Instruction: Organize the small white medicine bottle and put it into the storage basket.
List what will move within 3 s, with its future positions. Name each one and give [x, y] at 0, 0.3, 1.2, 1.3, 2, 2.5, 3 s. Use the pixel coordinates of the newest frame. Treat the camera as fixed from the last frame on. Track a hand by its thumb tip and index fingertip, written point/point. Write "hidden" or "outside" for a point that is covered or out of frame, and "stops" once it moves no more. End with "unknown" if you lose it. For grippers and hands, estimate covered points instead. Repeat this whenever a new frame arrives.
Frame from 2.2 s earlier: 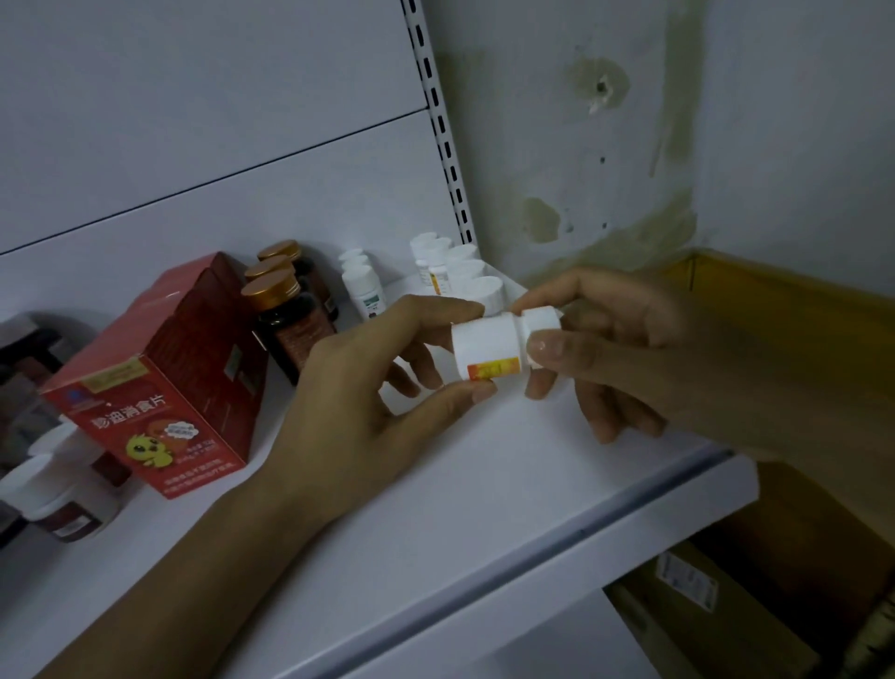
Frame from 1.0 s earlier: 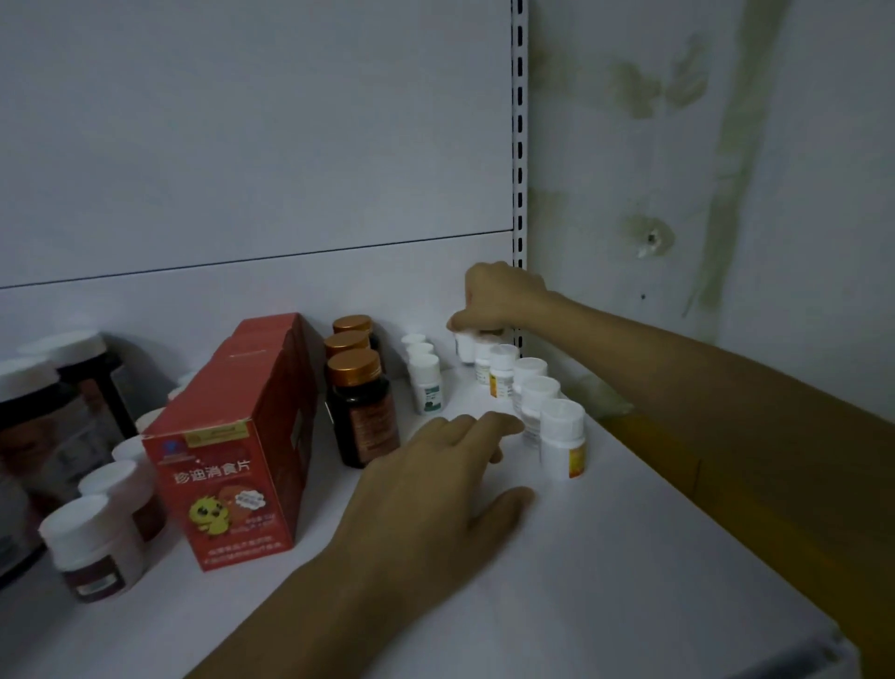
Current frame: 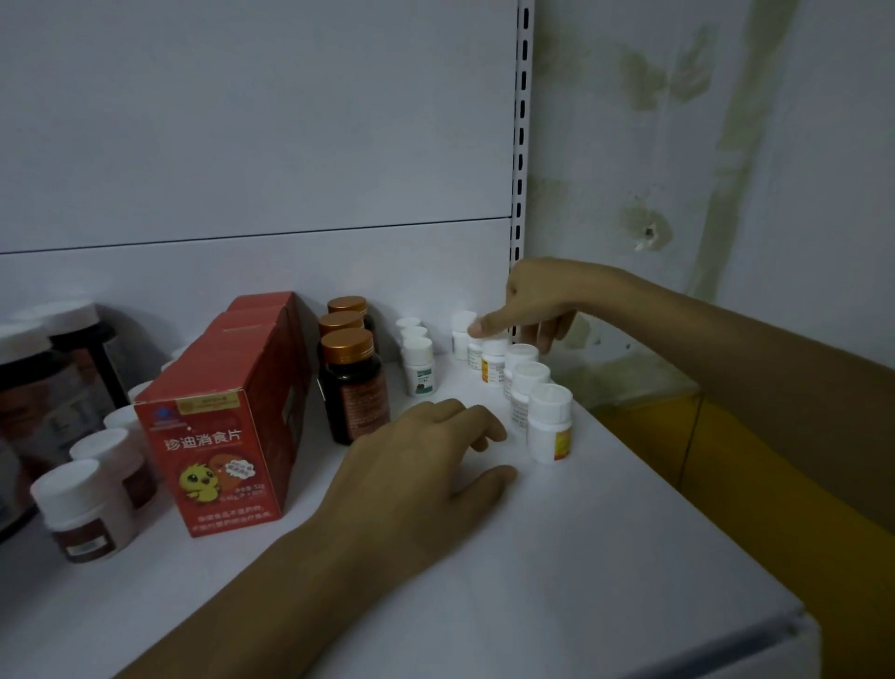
left hand: [524, 460]/[522, 416] [516, 464]/[516, 426] [514, 459]/[503, 436] [518, 467]/[510, 438] [516, 466]/[507, 440] [491, 434]/[484, 407] [479, 428]/[468, 411]
right hand: [471, 330]/[520, 328] [478, 338]/[506, 332] [499, 337]/[544, 348] [508, 366]/[552, 373] [527, 413]/[553, 401] [484, 342]/[519, 326] [405, 336]/[424, 322]

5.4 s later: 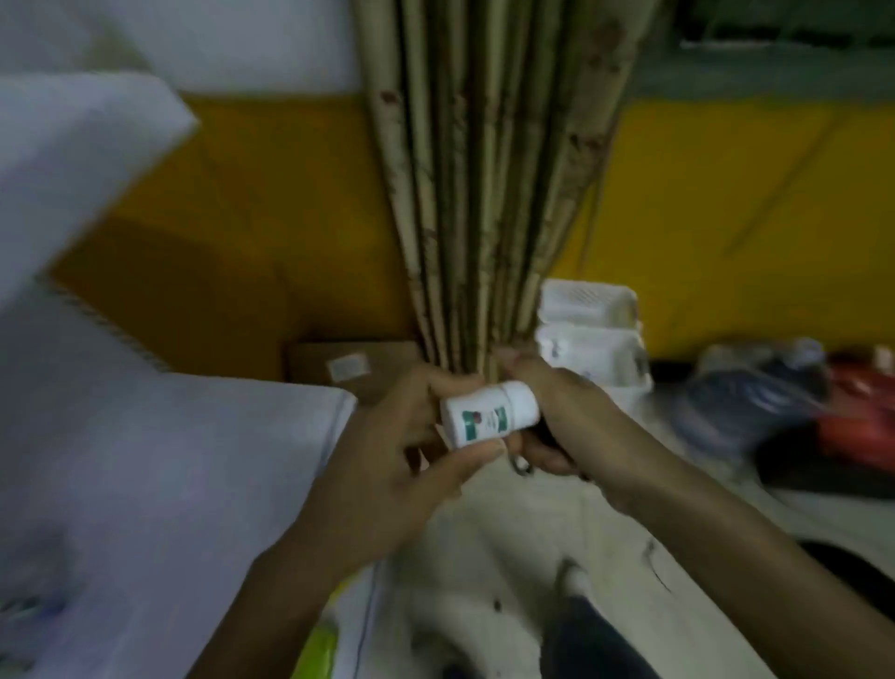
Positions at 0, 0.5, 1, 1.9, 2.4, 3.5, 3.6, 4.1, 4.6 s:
small white bottle with green label: [488, 413] [758, 466] [666, 376] [577, 354] hidden hidden hidden hidden hidden
left hand: [517, 449]/[489, 392] [797, 474]/[766, 455] [683, 357]/[665, 362] [566, 390]/[553, 356] [555, 352]/[538, 312] outside outside outside outside
right hand: [512, 332]/[508, 406] [812, 468]/[770, 453] [685, 374]/[675, 374] [574, 347]/[577, 352] [577, 335]/[567, 307] outside outside outside outside

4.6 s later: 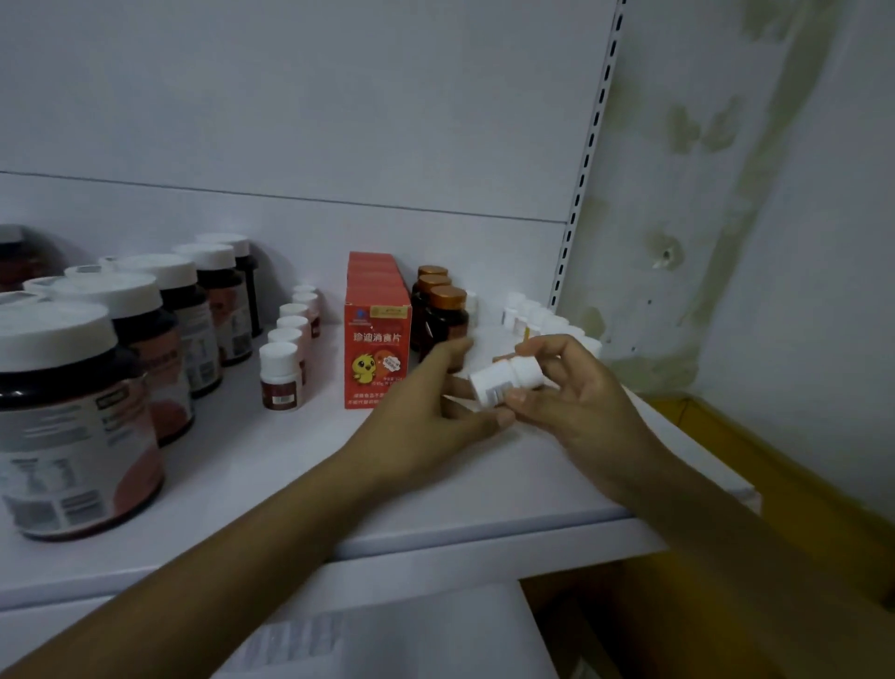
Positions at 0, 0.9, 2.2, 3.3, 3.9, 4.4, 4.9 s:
small white bottle with green label: [505, 381] [488, 397] [480, 411] [480, 324] [485, 317] stops
small white bottle with green label: [470, 308] [470, 308] [470, 308] hidden [482, 247] [508, 367] [510, 377]
left hand: [512, 411]/[490, 348] [492, 423]/[477, 382] [501, 442]/[478, 388] [485, 398]/[485, 390] [480, 395]/[484, 389] [500, 405]/[500, 373] [494, 412]/[500, 376]
right hand: [502, 393]/[515, 352] [499, 402]/[487, 370] [486, 414]/[473, 363] [463, 301]/[463, 283] [480, 252]/[481, 239] [530, 363]/[531, 347] [529, 363]/[512, 370]

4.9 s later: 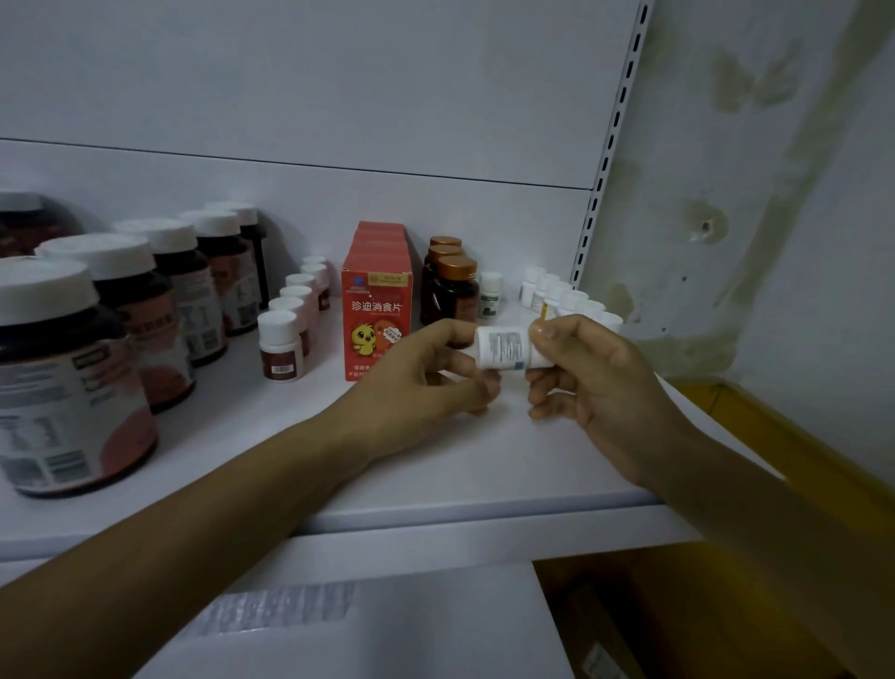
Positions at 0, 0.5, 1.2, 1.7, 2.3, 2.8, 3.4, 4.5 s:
small white bottle with green label: [512, 347] [507, 345] [508, 365] [510, 350] [512, 320] [492, 287] stops
brown bottle with copper cap: [454, 291] [454, 291] [454, 291] [454, 291] [454, 291] [454, 291] [454, 291] [515, 376]
left hand: [497, 386]/[504, 347] [493, 346]/[503, 359] [483, 343]/[509, 376] [493, 341]/[501, 400] [483, 359]/[507, 362] [465, 343]/[495, 358] [462, 345]/[492, 360] [532, 374]/[535, 349]
right hand: [534, 333]/[518, 341] [532, 325]/[512, 336] [514, 340]/[502, 352] [516, 343]/[502, 344] [501, 319]/[514, 320] [484, 280]/[505, 274] [508, 194]/[521, 199] [543, 344]/[553, 346]

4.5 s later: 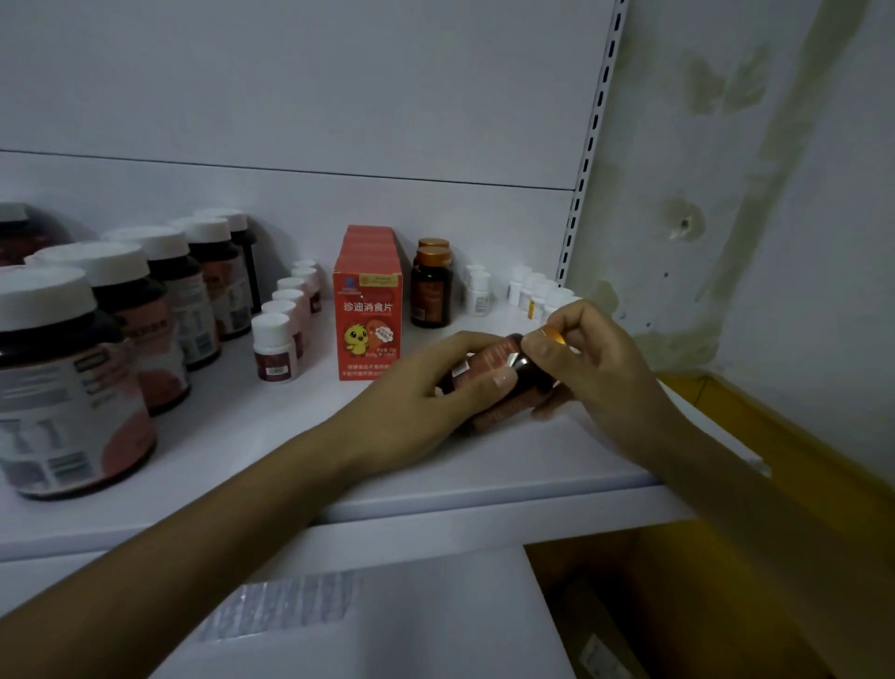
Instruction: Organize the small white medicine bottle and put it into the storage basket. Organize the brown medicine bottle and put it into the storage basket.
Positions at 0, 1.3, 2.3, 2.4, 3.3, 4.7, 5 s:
brown bottle with copper cap: [503, 370] [510, 392] hidden hidden outside hidden hidden
left hand: [518, 367]/[522, 344] [519, 365]/[521, 368] unknown
right hand: [529, 338]/[538, 340] [535, 339]/[536, 376] unknown

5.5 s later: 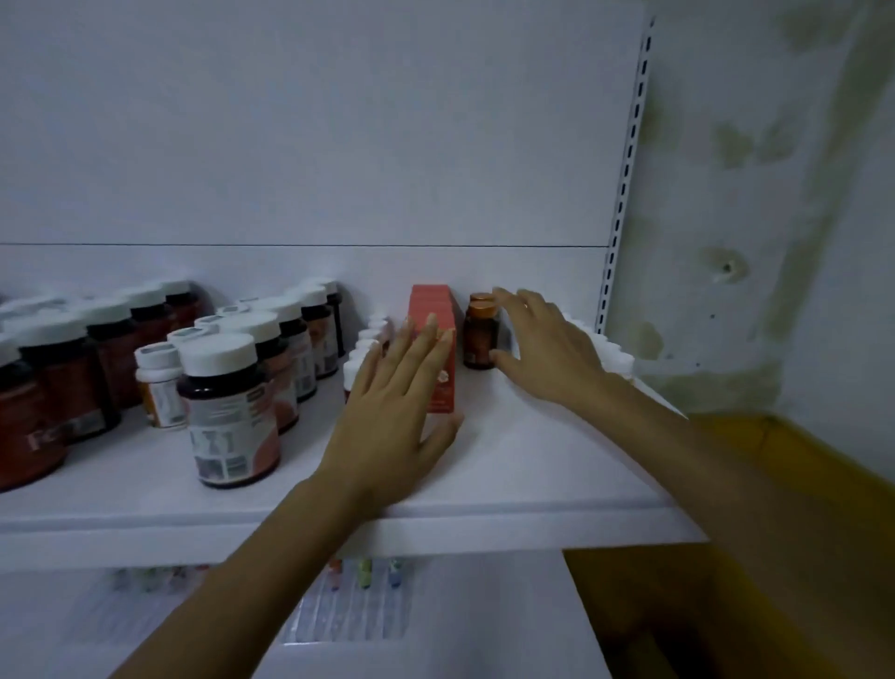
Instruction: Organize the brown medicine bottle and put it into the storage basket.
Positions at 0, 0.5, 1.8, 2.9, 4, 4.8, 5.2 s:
brown bottle with copper cap: [480, 336] [482, 344] [509, 414] [515, 402] [494, 341] stops
brown bottle with copper cap: [481, 298] [481, 298] [481, 298] [481, 298] [481, 298] [509, 281] [505, 416]
left hand: [460, 410]/[448, 333] [465, 417]/[443, 335] [533, 445]/[501, 387] [535, 428]/[503, 382] [474, 418]/[478, 391] [476, 409]/[469, 378] [484, 440]/[472, 401]
right hand: [493, 348]/[498, 283] [467, 335]/[471, 300] [521, 436]/[502, 387] [513, 400]/[498, 343] [477, 292]/[496, 277] [534, 275]/[532, 262] [546, 450]/[528, 395]

